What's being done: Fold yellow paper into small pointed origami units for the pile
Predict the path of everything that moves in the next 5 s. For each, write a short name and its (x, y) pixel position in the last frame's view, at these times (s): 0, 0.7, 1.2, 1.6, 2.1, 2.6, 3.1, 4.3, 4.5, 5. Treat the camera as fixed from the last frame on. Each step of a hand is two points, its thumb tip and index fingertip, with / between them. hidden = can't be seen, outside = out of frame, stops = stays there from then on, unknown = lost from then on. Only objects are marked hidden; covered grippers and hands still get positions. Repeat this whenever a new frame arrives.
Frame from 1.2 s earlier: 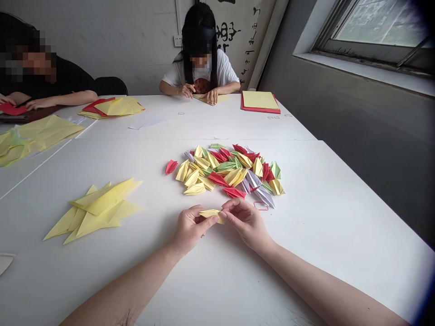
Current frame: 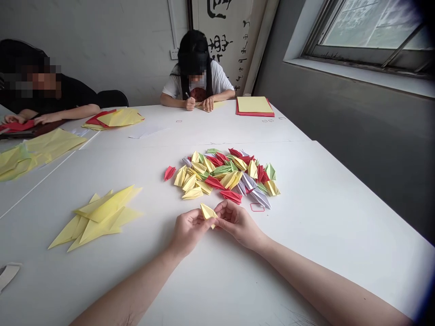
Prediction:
small yellow origami unit: (209, 214) (220, 218) (220, 219) (221, 218) (215, 217) (220, 224) (222, 222) (213, 223) (214, 225) (213, 229)
left hand: (210, 214)/(216, 216) (221, 222)/(217, 224) (229, 233)/(224, 234) (227, 231)/(218, 234) (214, 211)/(211, 220) (220, 218)/(213, 225) (217, 215)/(216, 222) (214, 210)/(213, 224) (215, 212)/(212, 226) (218, 215)/(210, 228)
right hand: (213, 220)/(216, 215) (217, 221)/(224, 222) (215, 228)/(227, 230) (215, 224)/(225, 226) (216, 224)/(223, 223) (220, 215)/(224, 224) (223, 214)/(224, 224) (219, 224)/(221, 216) (220, 222)/(225, 214) (219, 225)/(221, 221)

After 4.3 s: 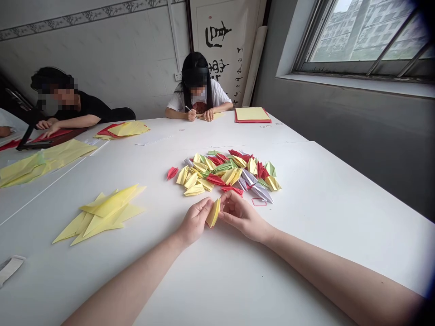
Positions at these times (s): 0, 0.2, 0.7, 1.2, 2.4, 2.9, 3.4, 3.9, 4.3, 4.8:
left hand: (215, 199)/(214, 216) (216, 201)/(213, 217) (218, 204)/(211, 219) (218, 203)/(215, 215) (219, 205)/(219, 208) (219, 207)/(221, 204) (220, 207)/(219, 210) (219, 207)/(217, 213) (223, 210)/(218, 210) (227, 214)/(225, 218)

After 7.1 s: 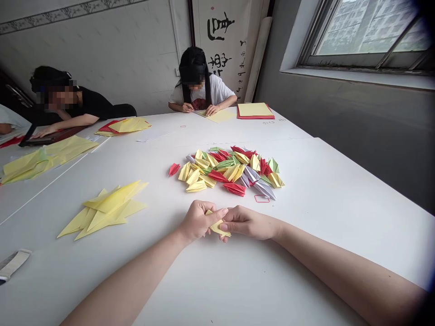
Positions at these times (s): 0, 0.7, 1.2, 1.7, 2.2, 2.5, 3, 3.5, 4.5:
small yellow origami unit: (218, 224) (218, 222) (218, 210) (226, 202) stops
left hand: (229, 211)/(212, 222) (226, 204)/(214, 222) (219, 198)/(219, 211) (229, 210)/(225, 214) (232, 213)/(223, 218) (228, 208)/(224, 211) (221, 201)/(225, 213) (230, 215)/(226, 216) (228, 211)/(226, 216)
right hand: (222, 231)/(222, 242) (220, 229)/(223, 239) (227, 208)/(232, 217) (220, 207)/(225, 209) (223, 198)/(229, 212) (228, 193)/(225, 209) (224, 202)/(226, 218) (221, 213)/(223, 213) (236, 183)/(230, 207)

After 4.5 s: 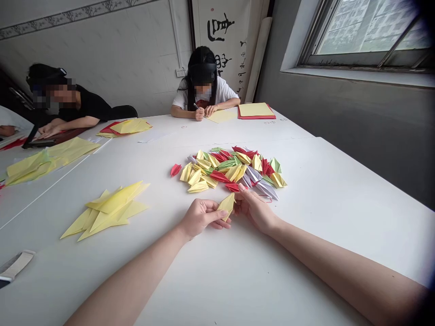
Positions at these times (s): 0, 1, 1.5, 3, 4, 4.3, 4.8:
small yellow origami unit: (227, 206) (217, 192) (223, 208) (219, 194) stops
yellow paper triangle: (117, 199) (117, 199) (117, 199) (116, 201) (118, 172) (224, 208) (223, 234)
left hand: (230, 212)/(229, 216) (222, 200)/(221, 200) (222, 204)/(222, 199) (115, 198)/(112, 189) (97, 180)/(108, 186) (208, 196)/(210, 211) (220, 215)/(222, 211)
right hand: (238, 183)/(232, 208) (223, 201)/(225, 209) (228, 203)/(222, 199) (223, 210)/(235, 214) (227, 202)/(228, 206) (231, 201)/(230, 213) (225, 215)/(230, 236)

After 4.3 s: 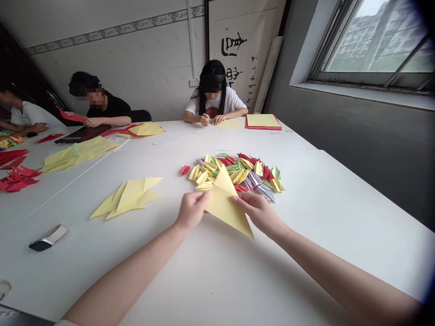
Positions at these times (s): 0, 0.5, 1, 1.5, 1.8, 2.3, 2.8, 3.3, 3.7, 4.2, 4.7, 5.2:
yellow paper triangle: (226, 202) (223, 225) (226, 225) (226, 226) (223, 228) (225, 219) (229, 216) (231, 217) (231, 217) (231, 217) (231, 211) (231, 206)
left hand: (213, 191)/(214, 203) (222, 207)/(224, 206) (221, 202)/(222, 202) (216, 196)/(220, 199) (217, 196)/(221, 201) (215, 196)/(222, 198) (217, 199)/(223, 197) (222, 199)/(228, 199) (221, 199)/(229, 201) (221, 199)/(227, 206) (216, 196)/(223, 199) (216, 194)/(224, 196)
right hand: (232, 196)/(231, 207) (226, 207)/(229, 226) (226, 207)/(229, 226) (231, 215)/(222, 213) (230, 221)/(223, 220) (231, 203)/(236, 217) (231, 200)/(236, 212) (231, 201)/(236, 210) (231, 203)/(237, 211) (231, 203)/(238, 211) (231, 201)/(237, 200) (234, 197)/(238, 205)

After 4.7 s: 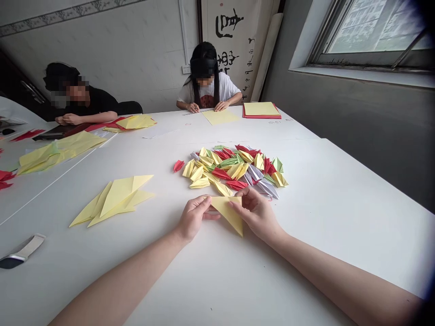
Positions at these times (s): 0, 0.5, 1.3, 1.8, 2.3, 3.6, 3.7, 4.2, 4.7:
yellow paper triangle: (230, 212) (230, 207) (228, 208) (228, 210) (224, 217) (225, 192) (225, 192) (225, 193) (226, 196)
left hand: (213, 195)/(221, 198) (213, 194)/(222, 195) (210, 193)/(215, 201) (224, 208)/(215, 213) (224, 213)/(213, 218) (215, 196)/(218, 198) (216, 196)/(217, 198) (218, 198)/(220, 206) (225, 208)/(221, 221)
right hand: (230, 202)/(236, 199) (234, 196)/(238, 204) (229, 198)/(229, 205) (229, 199)/(230, 208) (227, 202)/(229, 212) (234, 194)/(234, 196) (234, 194)/(234, 196) (232, 197)/(231, 197) (230, 197)/(234, 208)

